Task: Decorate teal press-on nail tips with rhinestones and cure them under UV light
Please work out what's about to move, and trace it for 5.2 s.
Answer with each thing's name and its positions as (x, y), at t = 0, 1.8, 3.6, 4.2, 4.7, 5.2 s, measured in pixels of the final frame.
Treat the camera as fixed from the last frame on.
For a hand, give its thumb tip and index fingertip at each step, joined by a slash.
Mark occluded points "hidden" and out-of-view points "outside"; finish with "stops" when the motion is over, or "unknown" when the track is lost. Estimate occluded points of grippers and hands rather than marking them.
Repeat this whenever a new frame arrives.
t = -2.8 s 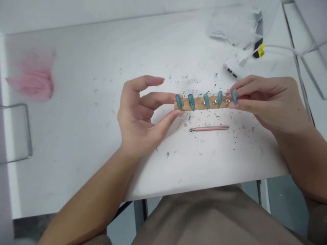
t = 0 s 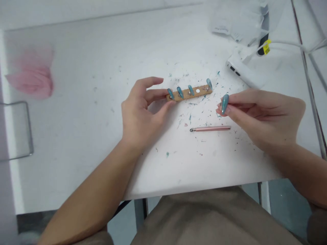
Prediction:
teal nail tip on metal holder: (225, 104) (191, 112) (183, 114) (185, 113) (186, 115) (188, 115)
rose-gold nail art pen: (211, 129) (209, 130) (210, 123) stops
left hand: (175, 105)/(163, 82) (196, 117)/(187, 116) (197, 120)/(195, 113) (197, 119)/(194, 114) (198, 122)/(195, 116) (198, 121)/(196, 117)
right hand: (222, 107)/(219, 103) (211, 124)/(211, 133) (210, 126)/(207, 123) (213, 128)/(209, 123) unknown

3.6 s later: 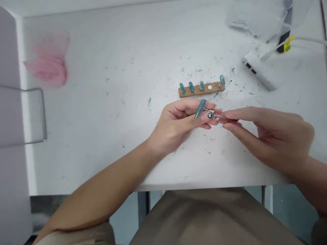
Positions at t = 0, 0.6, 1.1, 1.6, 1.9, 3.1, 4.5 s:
rose-gold nail art pen: (225, 120) (225, 118) (224, 118) (224, 119) (225, 117) (222, 123) (221, 128)
left hand: (217, 115)/(213, 108) (216, 114)/(212, 109) (217, 117)/(213, 110) (217, 116)/(214, 112) (220, 117)/(214, 118) (217, 117)/(213, 111) (217, 118)/(214, 111)

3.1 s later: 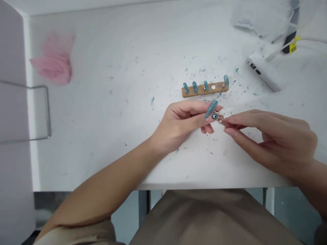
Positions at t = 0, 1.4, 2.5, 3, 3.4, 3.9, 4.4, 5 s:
left hand: (222, 118)/(218, 111) (222, 119)/(219, 111) (223, 120)/(218, 118) (221, 119)/(220, 114) (220, 118)/(221, 113) (221, 119)/(220, 113) (220, 118)/(220, 112) (217, 116)/(211, 110)
right hand: (230, 126)/(230, 126) (229, 130)/(228, 130) (231, 130)/(231, 128) (227, 132)/(228, 132) (228, 132)/(229, 132) (227, 132)/(229, 133) (227, 132)/(228, 133) (230, 131)/(232, 131)

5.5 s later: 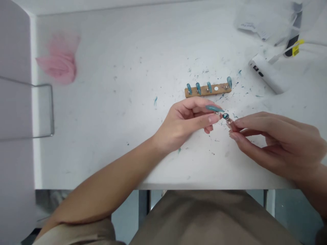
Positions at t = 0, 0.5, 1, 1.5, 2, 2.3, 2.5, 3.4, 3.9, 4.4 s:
rose-gold nail art pen: (234, 127) (237, 121) (238, 118) (238, 120) (236, 122) (231, 128) (235, 123) (231, 127) (236, 120) (230, 128)
right hand: (234, 131)/(237, 130) (237, 130)/(237, 127) (237, 128)/(236, 122) (237, 129)/(236, 124) (236, 129)/(236, 127) (232, 130)/(235, 132) (234, 131)/(235, 130) (232, 130)/(234, 130) (236, 129)/(237, 125) (232, 130)/(233, 131)

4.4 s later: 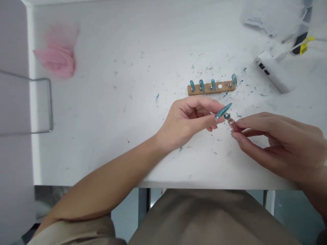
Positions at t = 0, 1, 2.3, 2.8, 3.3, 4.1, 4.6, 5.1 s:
teal nail tip on metal holder: (223, 111) (223, 110) (223, 108) (221, 107) (221, 106) (220, 104) stops
rose-gold nail art pen: (235, 127) (236, 123) (239, 122) (240, 120) (237, 122) (237, 123) (238, 121) (239, 120)
left hand: (229, 121)/(222, 112) (228, 121)/(223, 112) (228, 122)/(223, 112) (224, 117)/(224, 111) (227, 116)/(224, 112) stops
right hand: (236, 129)/(238, 130) (236, 130)/(237, 129) (238, 127)/(239, 124) (240, 128)/(238, 122) (238, 129)/(236, 126) stops

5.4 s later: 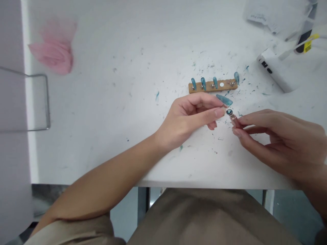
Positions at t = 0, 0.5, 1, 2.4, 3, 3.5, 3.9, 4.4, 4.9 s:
teal nail tip on metal holder: (225, 100) (225, 101) (225, 100) (223, 102) (221, 105) (220, 104) (219, 104) (216, 101) (218, 101)
rose-gold nail art pen: (237, 123) (239, 121) (238, 123) (239, 123) (240, 121) (245, 115) (241, 116) (232, 123) (237, 124)
left hand: (229, 112)/(225, 111) (231, 113)/(225, 112) (228, 112)/(226, 111) (231, 115)/(222, 112) (230, 117)/(218, 111) (231, 117)/(217, 110) (229, 117)/(216, 109) (228, 114)/(214, 105) (228, 115)/(216, 106)
right hand: (239, 128)/(238, 127) (240, 127)/(239, 126) (239, 128)/(241, 127) (239, 126)/(242, 125) (241, 126)/(241, 125) (244, 123)/(244, 117) (238, 116)/(237, 108) (232, 123)/(227, 123) (275, 84)/(296, 54)

